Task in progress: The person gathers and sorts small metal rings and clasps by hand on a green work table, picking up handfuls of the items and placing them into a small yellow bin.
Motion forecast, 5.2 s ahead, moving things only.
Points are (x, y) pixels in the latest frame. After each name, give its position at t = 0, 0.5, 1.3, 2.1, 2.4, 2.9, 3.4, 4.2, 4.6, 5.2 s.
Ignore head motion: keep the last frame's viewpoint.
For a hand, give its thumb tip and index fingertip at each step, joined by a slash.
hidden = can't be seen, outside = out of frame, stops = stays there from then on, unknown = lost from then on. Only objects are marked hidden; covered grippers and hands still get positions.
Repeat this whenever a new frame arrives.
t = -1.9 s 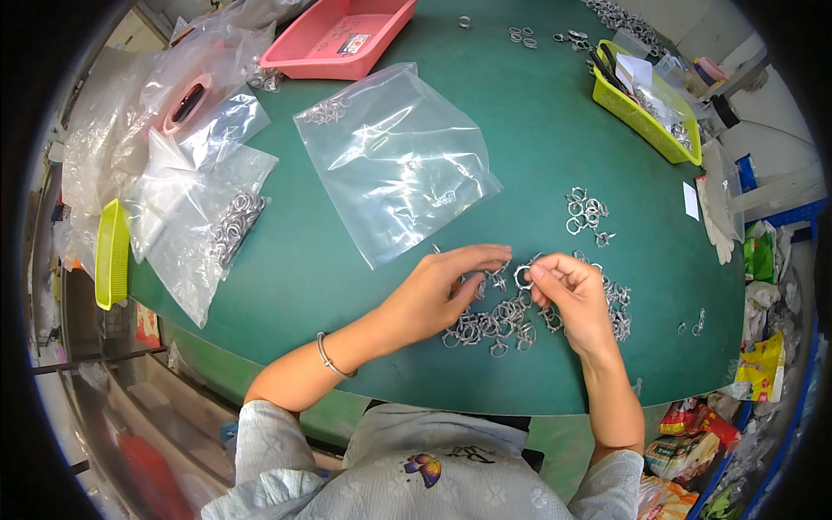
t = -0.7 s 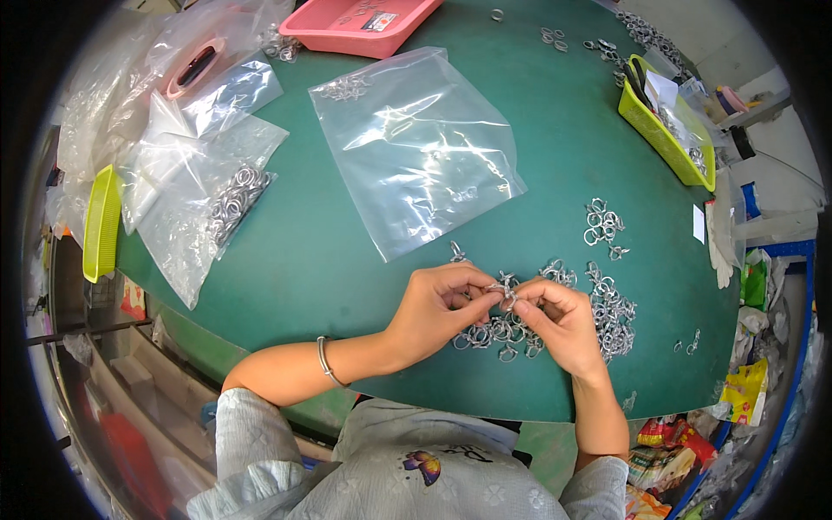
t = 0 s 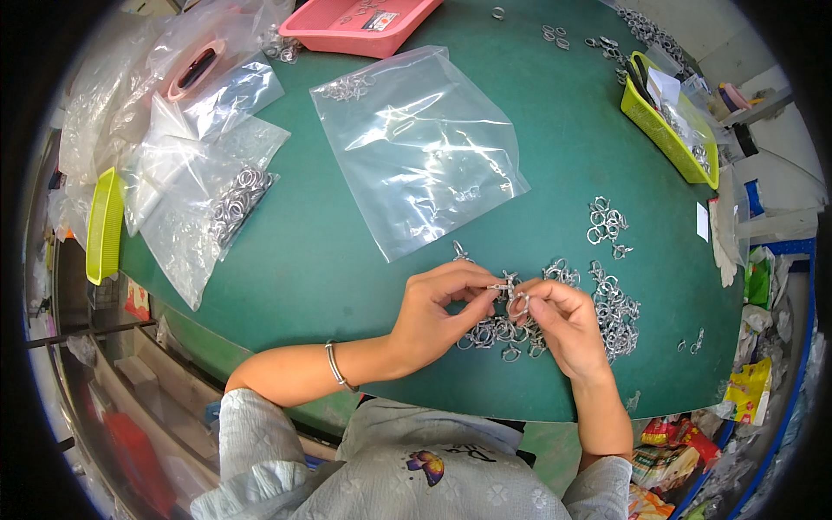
handful of silver metal rings: (499, 287) (503, 297) (480, 301) (470, 294) (476, 315) (469, 301) (473, 292) (476, 299) (476, 299) (469, 305)
silver ring clasp: hidden hidden hidden (527, 281) (506, 313) hidden hidden hidden hidden hidden
silver ring clasp: hidden hidden hidden hidden hidden hidden hidden (514, 300) (513, 297) (536, 292)
left hand: (490, 298)/(503, 286) (498, 311)/(508, 293) (466, 326)/(515, 293) (496, 300)/(508, 291) (510, 329)/(515, 296) (474, 269)/(491, 291) (480, 285)/(495, 281) (504, 308)/(510, 293) stops
right hand: (526, 304)/(518, 301) (519, 307)/(516, 301) (546, 296)/(545, 286) (539, 285)/(543, 285) (517, 310)/(513, 308) (532, 281)/(533, 273) (527, 288)/(526, 268) (516, 299)/(512, 293) (520, 304)/(515, 300) (548, 287)/(543, 290)

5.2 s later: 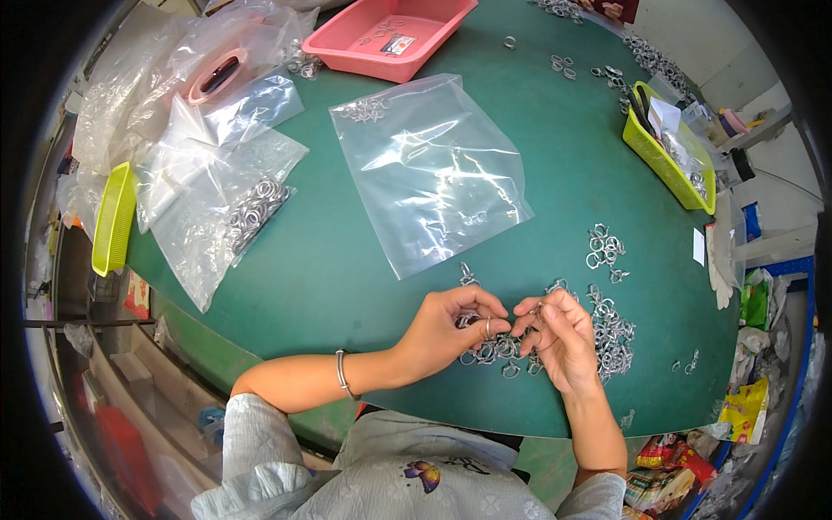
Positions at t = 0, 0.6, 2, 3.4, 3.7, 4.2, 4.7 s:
handful of silver metal rings: (473, 322) (477, 326) (496, 316) (561, 329) (551, 340) (562, 332) (550, 330)
left hand: (504, 326)/(502, 315) (505, 336)/(512, 304) (495, 316)/(519, 287) (497, 317)/(520, 279) stops
right hand: (548, 308)/(542, 310) (506, 337)/(513, 313) (552, 303)/(544, 293) (526, 331)/(525, 309) (516, 329)/(519, 318) (546, 318)/(542, 320) (520, 334)/(515, 314)

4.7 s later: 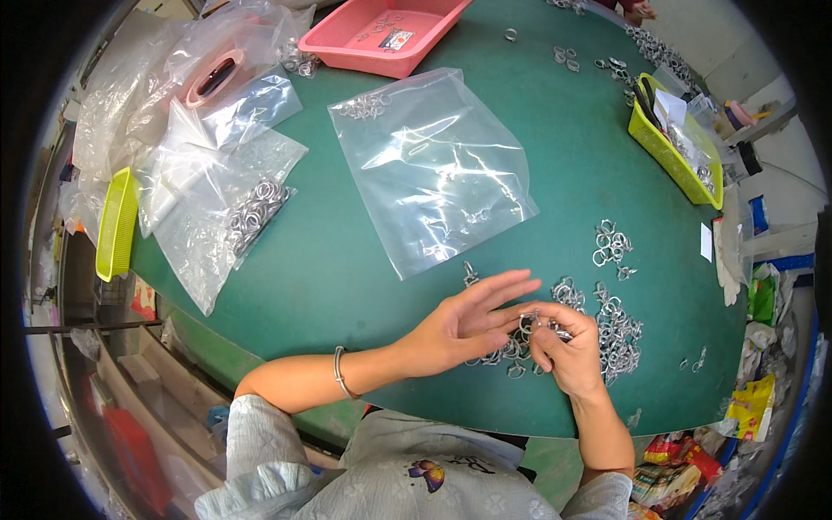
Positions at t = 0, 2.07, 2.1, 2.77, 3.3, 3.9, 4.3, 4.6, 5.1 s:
handful of silver metal rings: (556, 330) (536, 347) (536, 345) (537, 352) (536, 352) (533, 346) (544, 338) (565, 319) (578, 321)
silver ring clasp: hidden hidden hidden hidden hidden (510, 340) (522, 330) (543, 299) (548, 296)
left hand: (507, 340)/(530, 274) (513, 359)/(539, 321) (515, 358)/(540, 318) (506, 350)/(540, 329) (517, 363)/(540, 326) (511, 353)/(536, 320) (522, 339)/(541, 304) (528, 308)/(536, 292) (533, 299)/(542, 289)
right hand: (525, 335)/(520, 315) (514, 347)/(506, 343) (516, 343)/(507, 342) (515, 340)/(505, 344) (519, 336)/(513, 351) (514, 334)/(506, 338) (523, 322)/(514, 320) (541, 302)/(545, 284) (553, 303)/(552, 292)

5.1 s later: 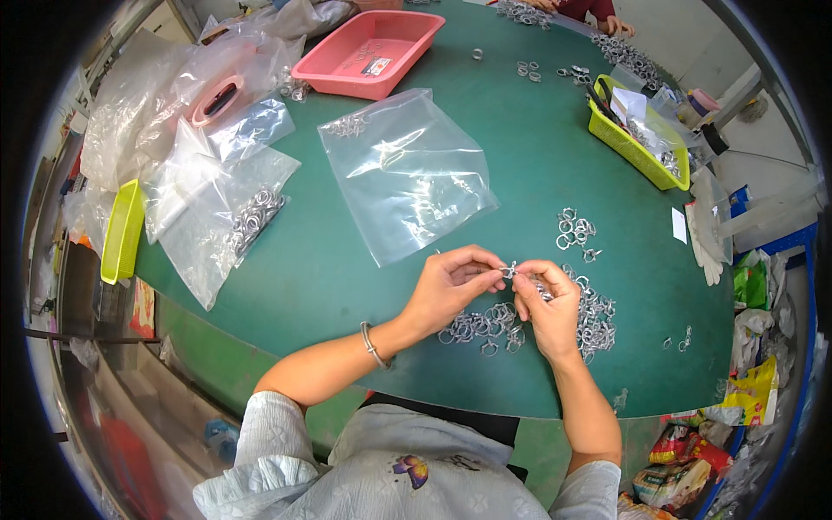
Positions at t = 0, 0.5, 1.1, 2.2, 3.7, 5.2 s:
handful of silver metal rings: (541, 294) (533, 298) (531, 304) (529, 316) (451, 285) (463, 310)
left hand: (496, 275)/(503, 267) (491, 283)/(499, 271) (497, 293)/(508, 272) (496, 299)/(503, 268) (462, 260)/(481, 268) (485, 288)/(509, 274)
right hand: (515, 278)/(514, 269) (506, 290)/(502, 284) (517, 280)/(509, 288) (516, 281)/(504, 287) (533, 279)/(542, 255) (537, 292)/(538, 281)

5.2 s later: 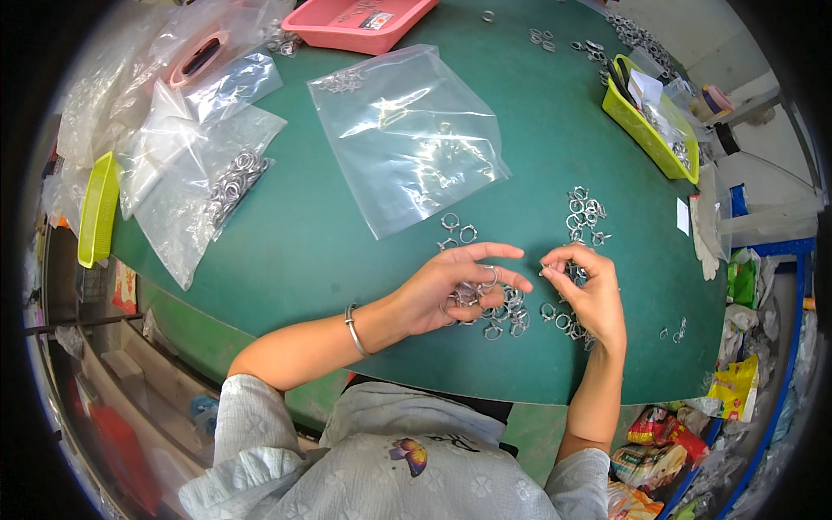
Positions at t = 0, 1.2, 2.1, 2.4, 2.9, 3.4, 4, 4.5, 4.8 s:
handful of silver metal rings: (468, 292) (458, 280) (465, 283) (466, 292) (470, 291) (472, 291) (472, 275) (471, 288) (470, 290)
silver ring clasp: hidden hidden (552, 248) (544, 254) (552, 255) (538, 264) (509, 265) hidden hidden
left hand: (496, 270)/(519, 255) (484, 243)/(481, 276) (491, 248)/(511, 260) (491, 259)/(512, 264) (494, 263)/(512, 267) (495, 269)/(514, 269) (501, 275)/(501, 268) (496, 265)/(501, 269) (495, 265)/(497, 276)
right hand: (546, 275)/(548, 264) (529, 286)/(533, 270) (545, 260)/(548, 240) (535, 262)/(542, 244) (540, 264)/(545, 246) (533, 269)/(535, 258) (517, 277)/(514, 255) (522, 277)/(526, 260) (515, 276)/(521, 266)

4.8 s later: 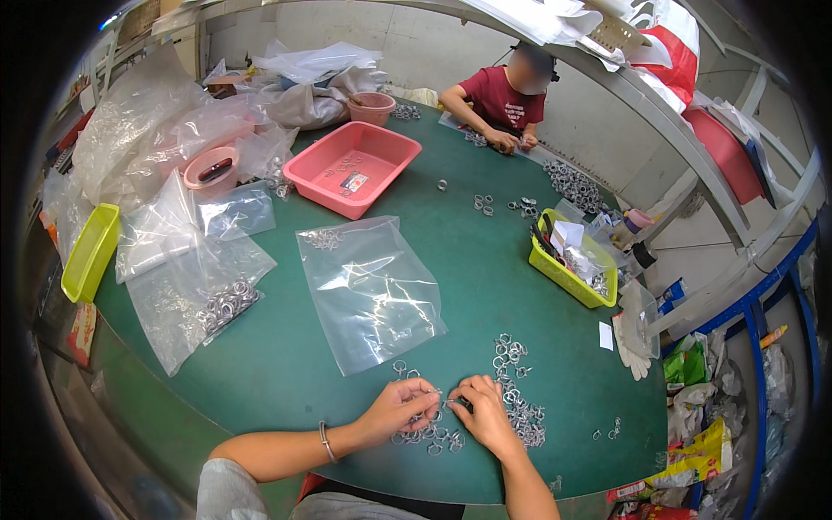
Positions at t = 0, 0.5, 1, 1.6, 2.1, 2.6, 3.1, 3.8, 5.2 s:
silver ring clasp: hidden (451, 393) (454, 391) (466, 385) (451, 398) hidden hidden hidden hidden
left hand: (435, 396)/(436, 404) (424, 393)/(425, 395) (414, 381)/(419, 394) (424, 387)/(433, 409) (441, 403)/(450, 408) (423, 391)/(430, 406) (423, 378)/(438, 391) (439, 394)/(444, 406) (443, 413)/(451, 403)
right hand: (453, 406)/(457, 397) (454, 400)/(460, 395) (454, 399)/(461, 392) (458, 394)/(467, 375) (447, 413)/(450, 390) (468, 405)/(473, 395) (460, 401)/(459, 391) (461, 398)/(459, 390) (602, 396)/(604, 390)

